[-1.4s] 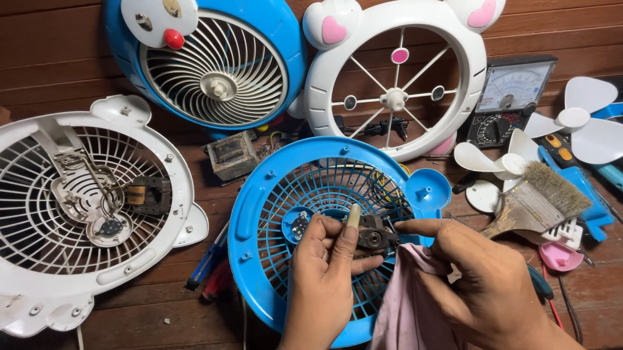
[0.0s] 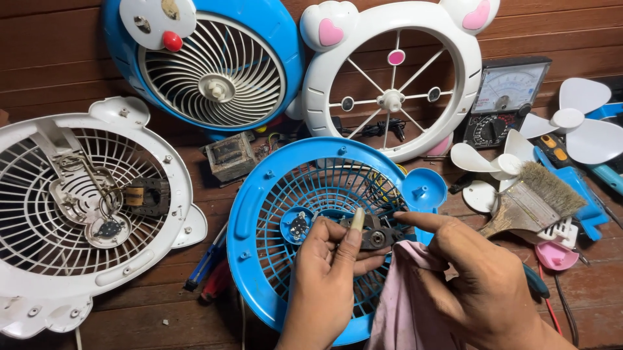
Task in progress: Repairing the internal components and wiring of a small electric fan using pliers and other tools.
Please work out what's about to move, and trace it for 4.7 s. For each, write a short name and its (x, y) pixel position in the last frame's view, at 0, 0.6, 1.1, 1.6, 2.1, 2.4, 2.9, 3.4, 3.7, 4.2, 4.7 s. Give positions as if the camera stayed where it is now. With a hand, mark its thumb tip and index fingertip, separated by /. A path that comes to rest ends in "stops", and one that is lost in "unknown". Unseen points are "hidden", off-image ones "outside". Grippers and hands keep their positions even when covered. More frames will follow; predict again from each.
dark metal motor bearing bracket: (376, 238) hidden hidden (391, 241) (382, 242) (379, 243) (375, 246) (363, 238) (368, 240) (380, 248) hidden
pink cloth: (410, 299) (401, 305) (402, 302) (412, 296) (405, 301) (401, 305) (412, 298) (419, 308) (406, 303) (398, 302) (407, 289)
left hand: (358, 226)/(356, 241) (374, 241)/(369, 252) (379, 247)/(372, 251) (372, 243)/(370, 249) (368, 236)/(362, 250) (376, 243)/(369, 251) (353, 231)/(349, 244) (340, 224)/(340, 238) (348, 225)/(345, 240) (358, 236)/(356, 248) (380, 254)/(374, 259)
right hand: (408, 254)/(445, 275) (413, 261)/(418, 268) (402, 258)/(420, 271) (411, 242)/(446, 264) (419, 259)/(421, 265) (416, 260)/(408, 256) (412, 258)/(418, 253) (439, 289)/(451, 290) (420, 270)/(428, 264) (412, 287)/(421, 270) (417, 259)/(442, 251)

